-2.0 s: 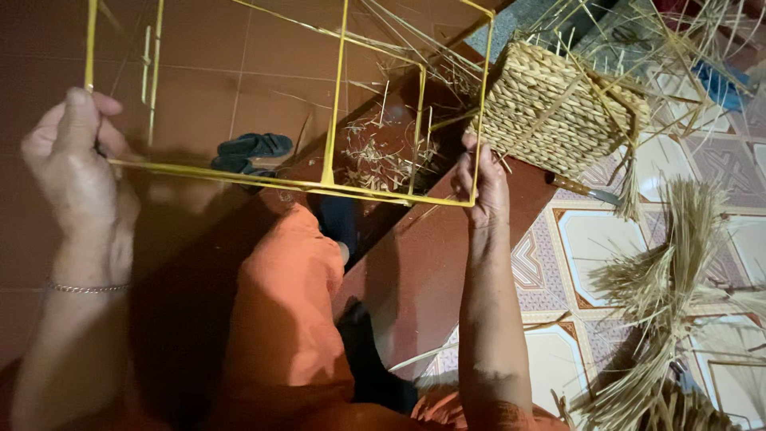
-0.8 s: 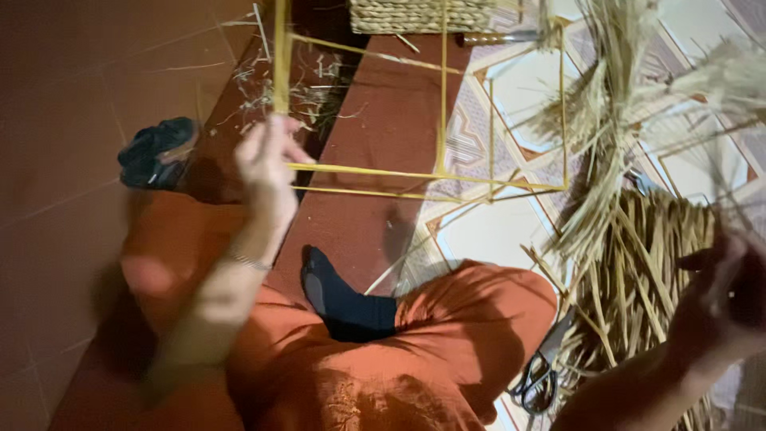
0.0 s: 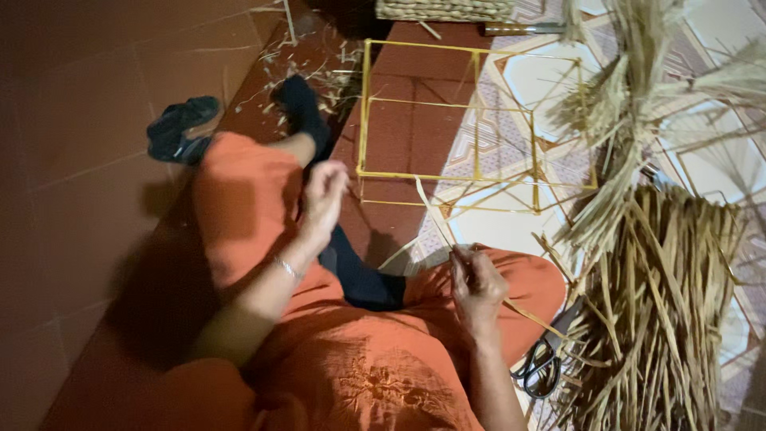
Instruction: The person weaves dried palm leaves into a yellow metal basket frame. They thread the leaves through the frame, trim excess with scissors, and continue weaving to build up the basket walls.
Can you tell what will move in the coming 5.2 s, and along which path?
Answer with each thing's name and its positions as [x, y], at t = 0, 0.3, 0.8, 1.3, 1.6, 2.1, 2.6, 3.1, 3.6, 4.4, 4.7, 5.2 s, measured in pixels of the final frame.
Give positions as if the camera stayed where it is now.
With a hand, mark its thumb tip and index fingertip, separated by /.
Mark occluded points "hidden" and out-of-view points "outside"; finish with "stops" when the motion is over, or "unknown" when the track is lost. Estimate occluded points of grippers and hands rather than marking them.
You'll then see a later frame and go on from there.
flat dried leaf strip: [491, 287] [468, 298] [473, 322] [494, 310] [481, 292] [496, 303] [487, 303] [479, 301] [475, 291] [411, 190] [472, 198] [384, 243]
left hand: [346, 172]/[346, 169] [382, 213]/[386, 217] [376, 229]/[381, 228] [346, 110]/[348, 100] [354, 102]/[360, 92] [258, 67]/[254, 52] [302, 157]/[305, 152] [375, 193]/[376, 188] [375, 197]/[379, 190] [374, 193]/[381, 186] [377, 193]/[382, 192] [380, 196]/[383, 179]
right hand: [453, 256]/[457, 252] [424, 274]/[427, 272] [397, 263]/[397, 267] [417, 243]/[414, 242] [425, 241]/[421, 242] [418, 250]/[417, 248] [407, 220]/[405, 224] [400, 216]/[399, 218] [394, 219]/[394, 220] [414, 152]/[419, 136] [400, 214]/[402, 196] [386, 259]/[386, 257]

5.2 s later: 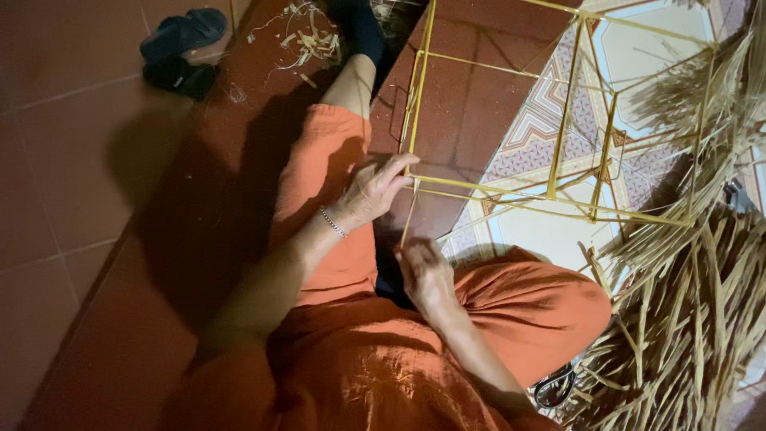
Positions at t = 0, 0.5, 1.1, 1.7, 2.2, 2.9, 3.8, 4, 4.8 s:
yellow metal basket frame: [557, 108] [555, 103] [552, 94] [561, 116] [555, 124] [557, 122] [554, 120] [560, 122] [542, 130]
flat dried leaf strip: [405, 233] [534, 204] [508, 118] [460, 162] [425, 243] [420, 242] [419, 244] [422, 246] [415, 247]
tied bundle of pale reeds: [722, 153] [722, 153] [722, 153] [722, 153] [722, 153] [722, 153] [722, 153] [710, 158] outside
left hand: [409, 177]/[415, 159] [403, 171]/[412, 161] [408, 170]/[419, 161] [424, 180]/[423, 178] [413, 175]/[411, 173] [400, 175]/[400, 174] [399, 175]/[397, 171] [397, 177]/[393, 175] [390, 180]/[392, 176]
right hand: [404, 251]/[405, 248] [562, 149]/[529, 159] [586, 84]/[521, 86] [443, 212]/[449, 198] [483, 250]/[484, 248] [624, 238]/[665, 251] [665, 225]/[672, 233] [666, 196]/[684, 207] outside

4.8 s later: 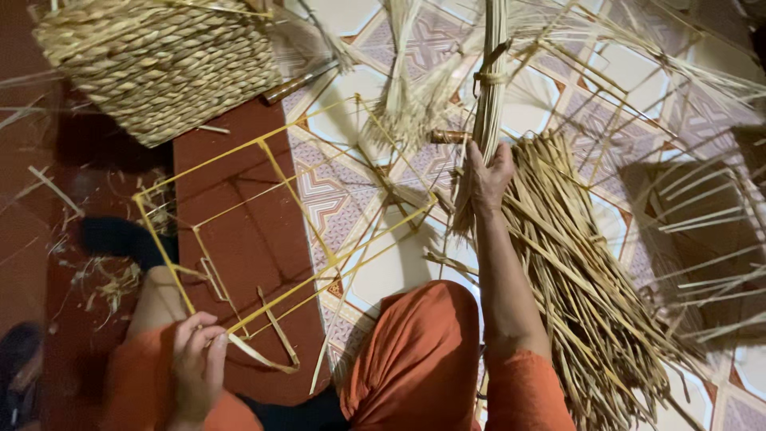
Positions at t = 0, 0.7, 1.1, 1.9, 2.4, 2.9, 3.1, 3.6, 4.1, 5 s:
yellow metal basket frame: [285, 215] [282, 216] [287, 222] [276, 213] [277, 213] [279, 216] [280, 219] [271, 222] [271, 217] [288, 211]
flat dried leaf strip: [291, 366] [288, 372] [292, 377] [269, 331] [263, 318] [262, 307] [259, 306] [256, 311] [256, 317] [296, 361]
tied bundle of pale reeds: [491, 81] [720, 103] [659, 97] [642, 172] stops
tied bundle of pale reeds: [443, 81] [443, 81] [443, 81] [443, 81] [443, 81] [443, 81] [443, 81] [447, 56] [437, 33] [470, 162]
left hand: [221, 339]/[220, 334] [215, 340]/[212, 335] [221, 353]/[218, 345] [198, 345]/[199, 344] [187, 286]/[188, 287] [172, 191]/[173, 193] [171, 184]/[171, 186] [164, 189]/[164, 191] [173, 258]/[173, 258] [224, 333]/[224, 332]
right hand: [472, 144]/[482, 142] [704, 99]/[702, 103] [651, 161]/[655, 157] [394, 105]/[427, 88] [370, 88]/[367, 99] [417, 54]/[404, 67] [429, 47]/[436, 57] [432, 75]/[442, 67] [429, 57]/[448, 25] [490, 235]/[494, 209]

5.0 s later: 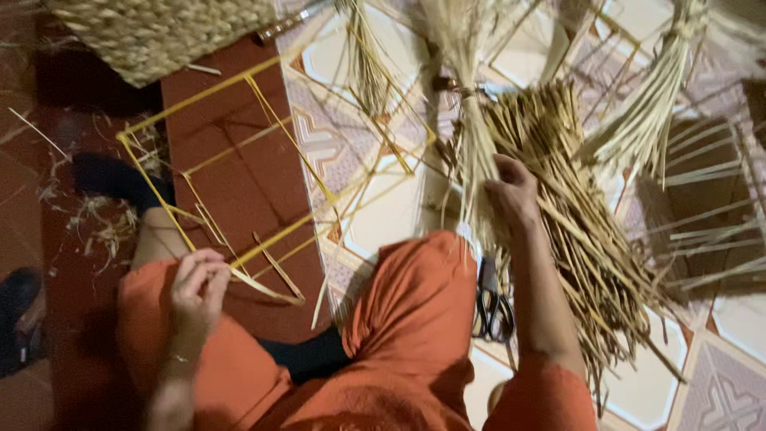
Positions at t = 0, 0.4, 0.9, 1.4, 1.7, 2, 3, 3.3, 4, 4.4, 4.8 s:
yellow metal basket frame: [281, 150] [284, 144] [281, 146] [279, 144] [285, 146] [282, 145] [282, 145] [282, 145] [284, 138] [278, 132] [283, 130]
flat dried leaf strip: [294, 298] [301, 299] [301, 301] [302, 296] [300, 294] [284, 278] [282, 269] [288, 274] [293, 236] [274, 202] [268, 203]
tied bundle of pale reeds: [470, 105] [452, 100] stops
thin pale reed: hidden hidden [469, 175] [423, 241] [366, 290] [304, 323] [13, 279] [197, 203] [208, 197] [201, 204] [188, 178]
left hand: [224, 271]/[223, 270] [223, 271]/[223, 267] [224, 274]/[225, 270] [228, 269]/[228, 266] [231, 270]/[228, 260] [279, 294]/[275, 285] [83, 269]/[64, 267] [229, 233]/[223, 226] [238, 235]/[233, 233] [237, 239]/[233, 239] [245, 239]/[234, 237]
right hand: [487, 181]/[493, 155] [491, 183]/[498, 176] [480, 192]/[483, 202] [414, 281]/[413, 283] [342, 331]/[345, 332] [274, 387]/[276, 382] [299, 280]/[298, 279] [313, 280]/[309, 284] [310, 239]/[300, 240] [269, 186]/[259, 198] [257, 157]/[242, 179]

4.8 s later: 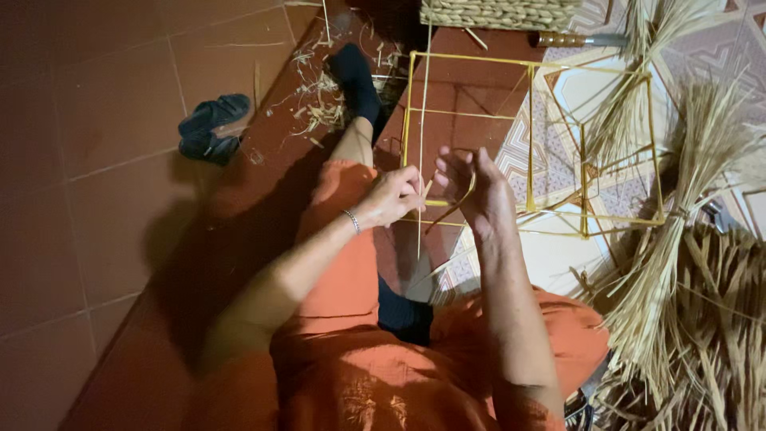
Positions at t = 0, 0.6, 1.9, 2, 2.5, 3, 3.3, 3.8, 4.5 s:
yellow metal basket frame: [530, 141] [513, 141] [516, 147] [516, 146] [515, 137] [521, 146] stops
flat dried leaf strip: [470, 186] [446, 123] [403, 233] [400, 227] [399, 225] [454, 218] [473, 201] [468, 242] [472, 189]
thin pale reed: [424, 126] [413, 168] [402, 151] [403, 151] [410, 143] [415, 149] [438, 153] [458, 160] [449, 151]
left hand: [422, 197]/[416, 190] [410, 196]/[414, 196] [416, 203]/[412, 201] [417, 198]/[414, 201] [413, 198]/[419, 200] [420, 216]/[418, 203] [421, 212]/[421, 202] [421, 214]/[424, 213] [422, 215]/[423, 216]
right hand: [487, 146]/[462, 154] [533, 145]/[490, 154] [401, 231]/[407, 230] [398, 229]/[403, 233] [400, 229]/[401, 231] [468, 199]/[454, 208] [489, 173]/[475, 179] [494, 192]/[472, 201] [453, 214]/[448, 213]

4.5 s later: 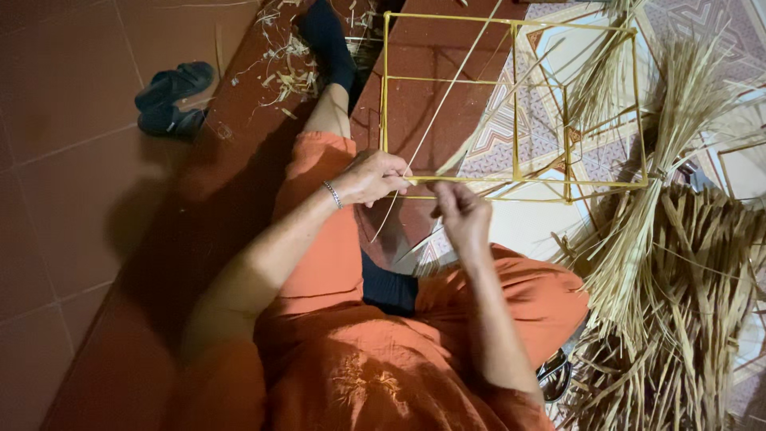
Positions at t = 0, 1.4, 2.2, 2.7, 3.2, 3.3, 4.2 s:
yellow metal basket frame: [513, 105] [514, 105] [513, 109] [514, 110] [508, 114] [505, 114] [482, 114]
flat dried leaf strip: [461, 156] [473, 91] [419, 197] [455, 164] [458, 184] [457, 185] [414, 216]
thin pale reed: [437, 114] [450, 115] [408, 113] [407, 106] [395, 116] [393, 118] [374, 96]
left hand: [408, 184]/[409, 185] [406, 183]/[415, 180] [408, 185]/[420, 170] [405, 184]/[418, 172] [400, 189]/[405, 182] stops
right hand: [440, 183]/[435, 182] [515, 110]/[471, 129] [424, 207]/[420, 215] [483, 123]/[443, 127] [500, 135]/[485, 133] [491, 163]/[477, 166] [576, 256]/[586, 271]

